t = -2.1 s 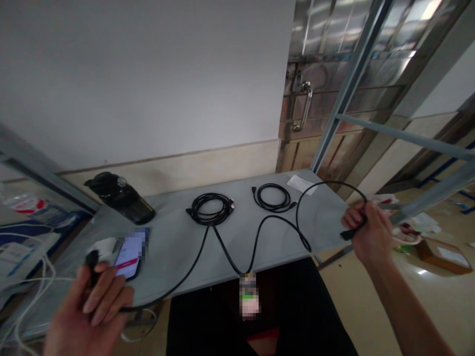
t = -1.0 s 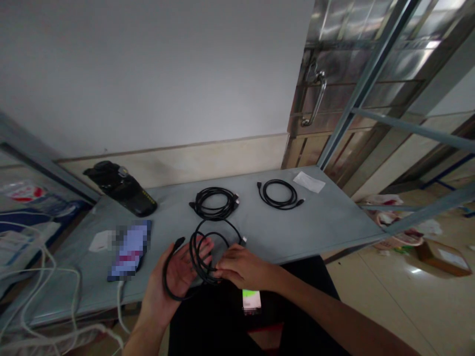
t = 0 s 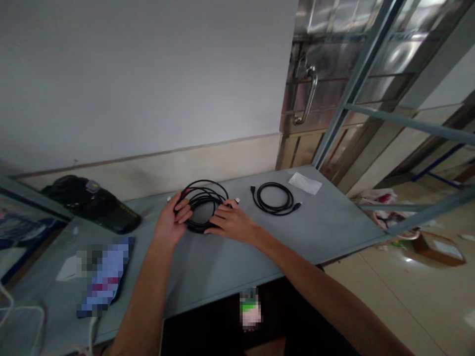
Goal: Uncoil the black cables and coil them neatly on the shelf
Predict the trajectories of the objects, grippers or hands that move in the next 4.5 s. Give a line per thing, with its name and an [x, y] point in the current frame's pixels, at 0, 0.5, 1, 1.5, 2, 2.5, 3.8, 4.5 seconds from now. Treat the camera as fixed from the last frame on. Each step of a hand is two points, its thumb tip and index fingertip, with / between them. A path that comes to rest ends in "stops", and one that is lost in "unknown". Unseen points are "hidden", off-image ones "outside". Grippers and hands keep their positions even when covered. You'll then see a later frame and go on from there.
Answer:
left hand: [183, 192]/[188, 191] [191, 196]/[193, 195] [191, 195]/[187, 206] [192, 195]/[197, 196] [188, 195]/[194, 196] [185, 196]/[191, 195] [196, 210]/[191, 199] [182, 208]/[183, 202]
right hand: [205, 231]/[214, 227] [218, 209]/[220, 207] [229, 201]/[226, 191] [231, 196]/[236, 184] [233, 194]/[233, 190] [228, 196]/[227, 195] [224, 207]/[230, 199] [235, 194]/[237, 198]

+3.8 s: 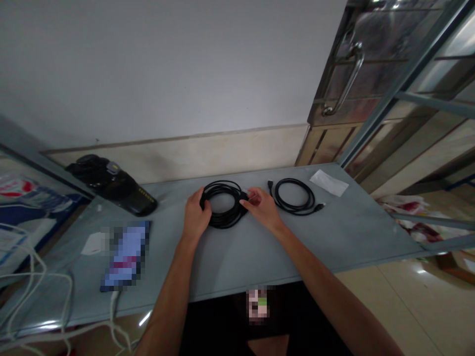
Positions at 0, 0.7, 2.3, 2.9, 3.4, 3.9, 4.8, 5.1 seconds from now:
black cable: [295, 196] [295, 196] [274, 238] [269, 245] [259, 204] [278, 245] [225, 217] [221, 189]
left hand: [211, 200]/[207, 188] [198, 196]/[199, 190] [266, 252]/[255, 228] [234, 254]/[230, 231] unknown
right hand: [240, 200]/[247, 192] [254, 188]/[255, 192] [271, 267]/[270, 281] [283, 269]/[272, 273] [470, 232]/[430, 242] [412, 237]/[381, 242] [211, 262]/[216, 244] [216, 213]/[223, 205]

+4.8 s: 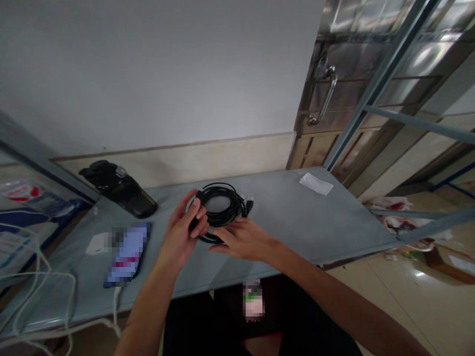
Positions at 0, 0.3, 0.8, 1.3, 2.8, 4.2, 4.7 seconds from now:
black cable: [221, 215] [218, 191] [217, 197] [217, 201] hidden hidden hidden
bundle of coiled black cables: [220, 204] [220, 204] [220, 204] [217, 204] [261, 198] stops
left hand: [202, 200]/[202, 191] [206, 181]/[204, 186] [206, 194]/[201, 185] [204, 198]/[199, 188] [193, 187]/[192, 189] [185, 189]/[185, 191] [185, 189]/[184, 191]
right hand: [208, 253]/[213, 238] [213, 213]/[220, 206] [215, 229]/[222, 211] [214, 232]/[217, 215] [272, 199]/[276, 194] [302, 178]/[308, 195] [302, 178]/[308, 195]

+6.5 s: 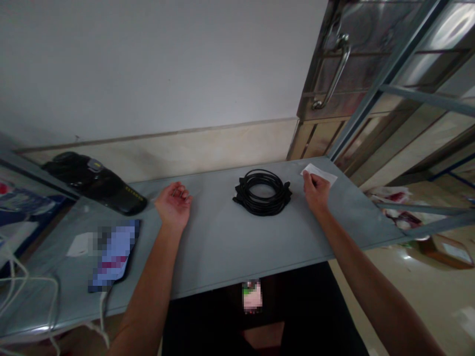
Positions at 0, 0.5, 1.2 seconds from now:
right hand: [305, 170]/[311, 188] [305, 171]/[311, 189] [257, 212]/[262, 204]

